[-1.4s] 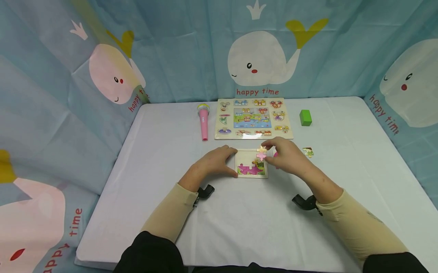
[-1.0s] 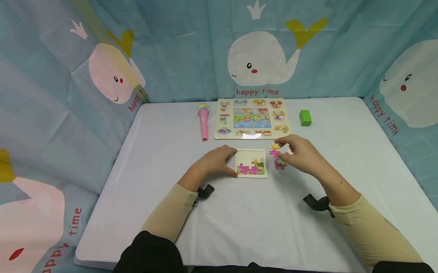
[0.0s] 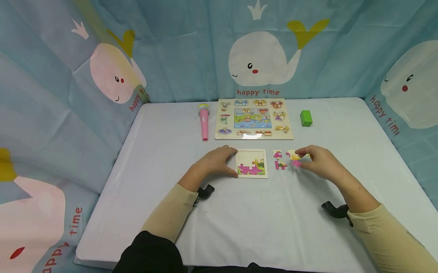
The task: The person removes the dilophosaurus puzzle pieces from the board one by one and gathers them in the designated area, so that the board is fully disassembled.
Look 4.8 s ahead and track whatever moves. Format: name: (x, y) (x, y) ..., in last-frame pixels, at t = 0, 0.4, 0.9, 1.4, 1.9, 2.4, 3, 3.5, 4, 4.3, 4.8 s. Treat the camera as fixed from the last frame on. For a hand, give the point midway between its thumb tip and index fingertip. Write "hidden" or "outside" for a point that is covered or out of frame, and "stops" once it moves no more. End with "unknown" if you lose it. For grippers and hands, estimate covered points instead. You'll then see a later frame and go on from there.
yellow and green puzzle piece: (258, 162) (258, 162) (258, 162) (258, 162) (258, 162) (258, 162) (258, 162) (258, 162) (262, 157) (268, 153) (286, 149)
right hand: (295, 160) (295, 164) (296, 164) (286, 157) (268, 159) (257, 164) (257, 165) (258, 164) (263, 159) (269, 155) (286, 151)

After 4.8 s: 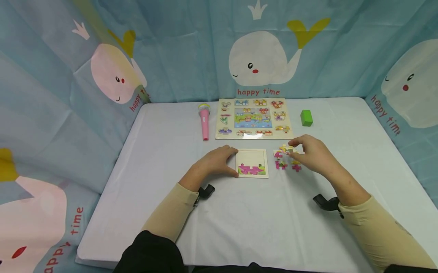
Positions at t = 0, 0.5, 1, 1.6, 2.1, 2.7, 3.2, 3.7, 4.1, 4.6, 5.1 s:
yellow and green puzzle piece: (287, 149) (302, 151) (310, 159) (311, 164) stops
right hand: (287, 151) (301, 153) (313, 161) (313, 166) (304, 156) (280, 156) (256, 161) (240, 169) (238, 172) (238, 170) (241, 169)

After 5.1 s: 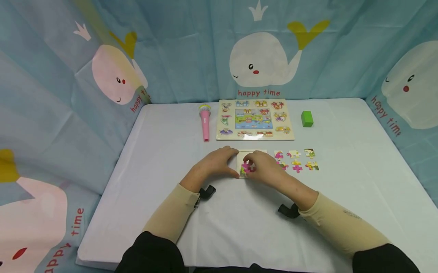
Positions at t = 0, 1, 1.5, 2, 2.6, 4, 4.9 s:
pink corner puzzle piece: (246, 168) (276, 167) (281, 176) (283, 179) stops
right hand: (241, 170) (273, 170) (279, 178) (280, 182) (276, 175) (250, 174) (253, 173)

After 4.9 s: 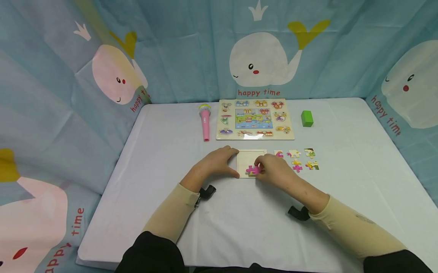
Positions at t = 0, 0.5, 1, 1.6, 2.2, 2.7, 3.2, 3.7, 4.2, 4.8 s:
wide pink puzzle piece: (253, 170) (264, 171) (288, 174) (301, 180) stops
right hand: (253, 173) (267, 172) (290, 175) (304, 183) (301, 183) (295, 176) (275, 171) (257, 170) stops

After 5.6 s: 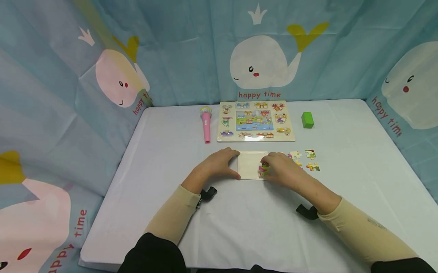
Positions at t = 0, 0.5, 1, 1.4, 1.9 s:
green and pink corner puzzle piece: (263, 171) (282, 170) (308, 175) (318, 180) (321, 182)
right hand: (261, 172) (280, 172) (305, 177) (317, 183) (319, 184)

